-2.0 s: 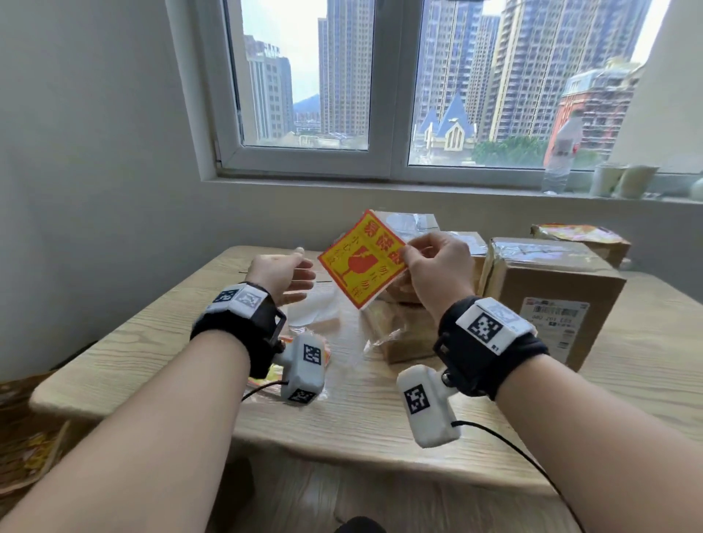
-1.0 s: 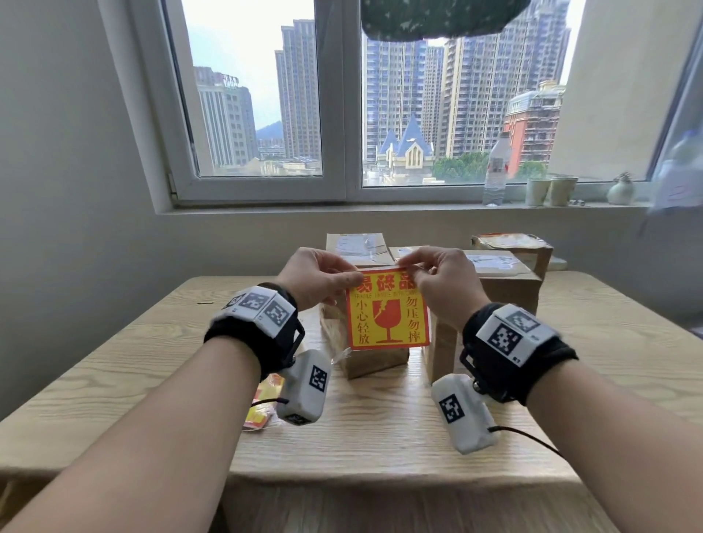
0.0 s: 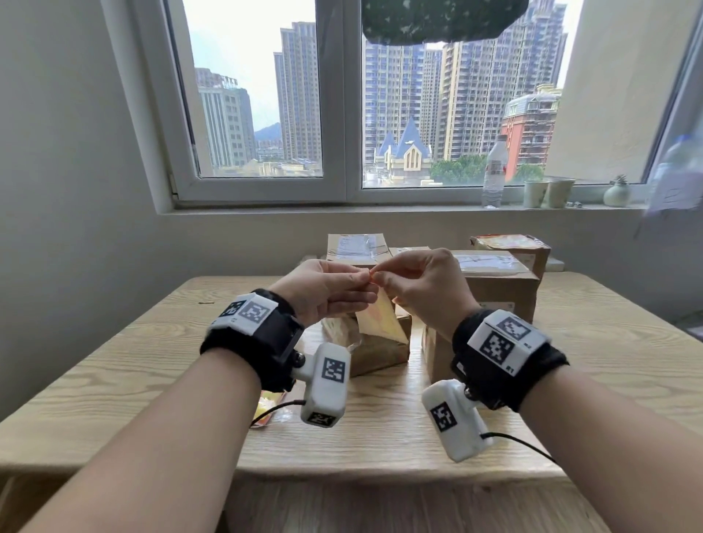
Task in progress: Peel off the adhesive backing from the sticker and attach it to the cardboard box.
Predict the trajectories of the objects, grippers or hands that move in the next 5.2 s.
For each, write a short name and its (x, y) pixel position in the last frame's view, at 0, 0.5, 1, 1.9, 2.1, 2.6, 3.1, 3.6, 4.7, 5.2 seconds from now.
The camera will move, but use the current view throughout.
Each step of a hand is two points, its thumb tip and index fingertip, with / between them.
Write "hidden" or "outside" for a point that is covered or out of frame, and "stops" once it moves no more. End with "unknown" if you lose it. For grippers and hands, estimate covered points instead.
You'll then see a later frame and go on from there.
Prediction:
red and yellow fragile sticker: (380, 315) (383, 326) (382, 329) (372, 314) (376, 317) (348, 305) (342, 268) (353, 282) (484, 220) (481, 254)
white sticker backing paper: hidden hidden hidden (359, 289) (358, 291) (347, 280) (258, 305) (282, 327) stops
left hand: (368, 276)/(376, 282) (375, 288)/(384, 287) (380, 287)/(387, 289) (353, 276)/(348, 280) (348, 285)/(345, 283) (310, 279)/(311, 272) (256, 312)/(260, 302) (282, 285)/(277, 274) (453, 224)/(434, 209) (459, 257)/(456, 251)
right hand: (375, 276)/(370, 272) (384, 279)/(380, 281) (383, 283)/(381, 285) (393, 274)/(382, 262) (386, 288)/(362, 266) (380, 275)/(372, 274) (369, 245)/(365, 215) (371, 250)/(364, 220) (515, 218)/(525, 211) (497, 249)/(502, 247)

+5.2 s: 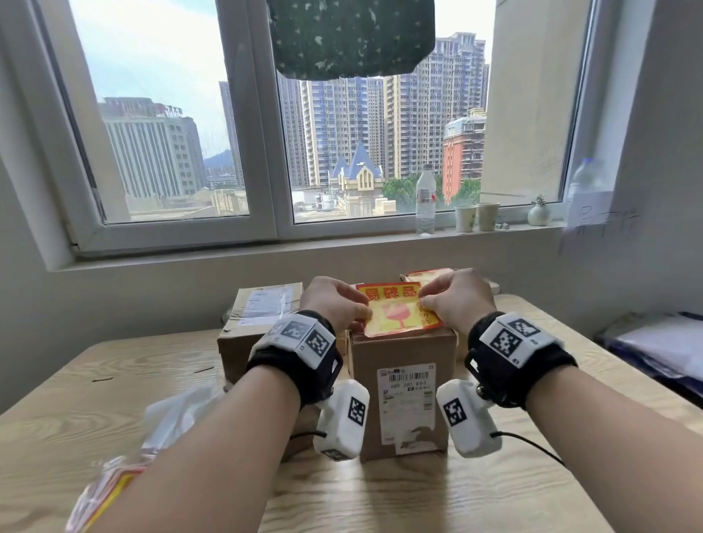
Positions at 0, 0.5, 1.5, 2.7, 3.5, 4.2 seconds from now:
red and yellow fragile sticker: (397, 309) (394, 315) (381, 316) (470, 294) (406, 277) (406, 277)
tall cardboard box with shipping label: (403, 382) (403, 382) (403, 382) (477, 349) (425, 349) (392, 324)
cardboard box with yellow sticker top: (426, 279) (426, 279) (426, 279) (426, 279) (444, 284) (433, 304)
left hand: (373, 314)/(371, 306) (374, 316)/(372, 308) (390, 320)/(370, 300) (441, 307)/(440, 317) (419, 334)/(392, 270) (376, 322)/(363, 283)
right hand: (415, 299)/(417, 299) (414, 300)/(412, 304) (390, 311)/(390, 293) (495, 293)/(507, 299) (455, 282)/(456, 287) (409, 296)/(437, 278)

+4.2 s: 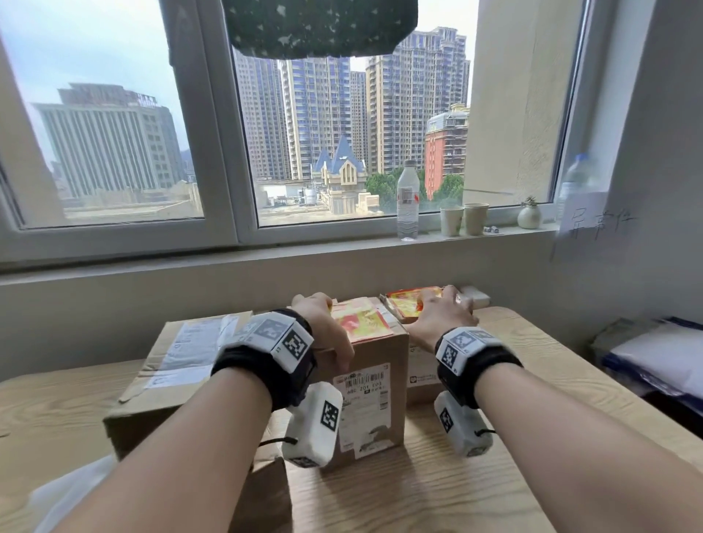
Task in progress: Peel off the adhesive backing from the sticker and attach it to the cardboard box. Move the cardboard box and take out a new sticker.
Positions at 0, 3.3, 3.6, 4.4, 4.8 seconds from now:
tall cardboard box with shipping label: (362, 382) (411, 344) stops
small cardboard box with taped top: hidden (342, 477) (338, 460) (332, 469) (292, 510)
cardboard box with yellow sticker top: (417, 335) (497, 341) stops
right hand: (388, 325)/(422, 299) (360, 438)/(387, 445) (380, 462)/(389, 448) (374, 464)/(394, 411) (281, 396)/(293, 359)

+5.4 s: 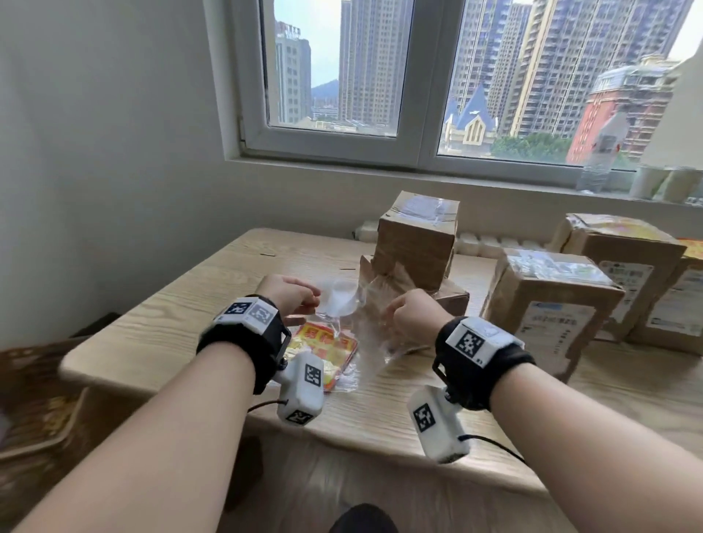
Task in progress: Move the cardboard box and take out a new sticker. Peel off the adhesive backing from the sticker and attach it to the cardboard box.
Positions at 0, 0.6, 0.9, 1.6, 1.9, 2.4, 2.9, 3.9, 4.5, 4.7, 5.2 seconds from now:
red and yellow fragile sticker: hidden hidden (326, 347) (366, 326) (407, 281) (474, 247) (469, 275) (488, 263) (483, 246) (491, 213) (515, 158)
white sticker backing paper: hidden hidden hidden hidden hidden hidden hidden (494, 225) (481, 225) (451, 210) (327, 243)
left hand: (311, 302)/(320, 297) (306, 326)/(316, 319) (303, 328)/(312, 320) (310, 329)/(309, 324) (326, 271)/(331, 271) (422, 269)/(427, 266) (455, 243)/(462, 240) (469, 238)/(465, 241) (467, 230)/(469, 225) (414, 220)/(419, 206) (316, 247)/(317, 230)
right hand: (398, 319)/(381, 328) (345, 346)/(348, 345) (340, 336)/(347, 338) (399, 298)/(381, 301) (451, 253)/(432, 249) (531, 226)/(526, 222) (468, 238)/(472, 235) (474, 235)/(481, 247) (488, 234)/(490, 245) (518, 205)/(516, 218) (538, 159)/(528, 152)

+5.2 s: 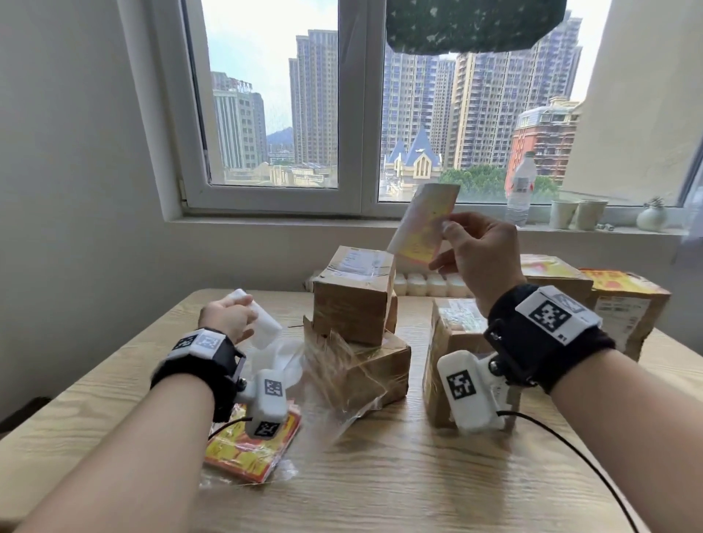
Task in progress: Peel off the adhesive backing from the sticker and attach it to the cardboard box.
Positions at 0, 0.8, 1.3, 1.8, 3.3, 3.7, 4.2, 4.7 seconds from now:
red and yellow fragile sticker: (424, 223) (407, 238) (419, 220) (475, 248) (491, 306) (491, 307) (484, 307) (475, 310)
white sticker backing paper: (256, 316) hidden hidden hidden (289, 348) stops
left hand: (253, 315)/(253, 296) (307, 261)/(311, 263) (388, 222)/(389, 231) (439, 253)/(437, 252) (457, 305)/(460, 301) (458, 305)/(452, 301) (474, 308)/(464, 287) (472, 318)/(428, 292)
right hand: (444, 223)/(434, 217) (424, 234)/(418, 231) (423, 250)/(425, 252) (501, 257)/(499, 249) (509, 304)/(510, 308) (511, 305)/(509, 308) (489, 298)/(479, 281) (486, 311)/(483, 290)

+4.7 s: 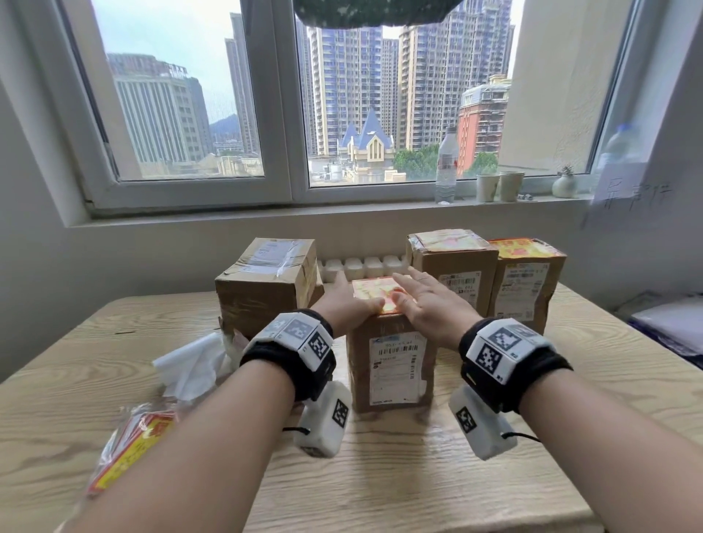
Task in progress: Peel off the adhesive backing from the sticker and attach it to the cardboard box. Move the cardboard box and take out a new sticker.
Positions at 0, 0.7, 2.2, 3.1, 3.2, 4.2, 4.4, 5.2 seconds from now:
red and yellow fragile sticker: (379, 293) (371, 260) stops
small cardboard box with taped top: (392, 349) (371, 303) (361, 292) stops
brown cardboard box with white label: (267, 284) (267, 284) (267, 284) (226, 251) (225, 242) (405, 360) (404, 362) (380, 385)
left hand: (382, 301)/(343, 278) (363, 263)/(341, 281) (227, 247)/(230, 242) (241, 235)/(241, 254) (250, 224)/(249, 246) (377, 368)/(363, 318) (376, 371)/(364, 322) (272, 327)/(287, 300)
right hand: (393, 292)/(394, 270) (392, 269)/(397, 283) (322, 264)/(326, 280) (294, 240)/(304, 273) (296, 227)/(312, 258) (416, 326)/(430, 299) (416, 331)/(431, 304) (345, 288)/(338, 273)

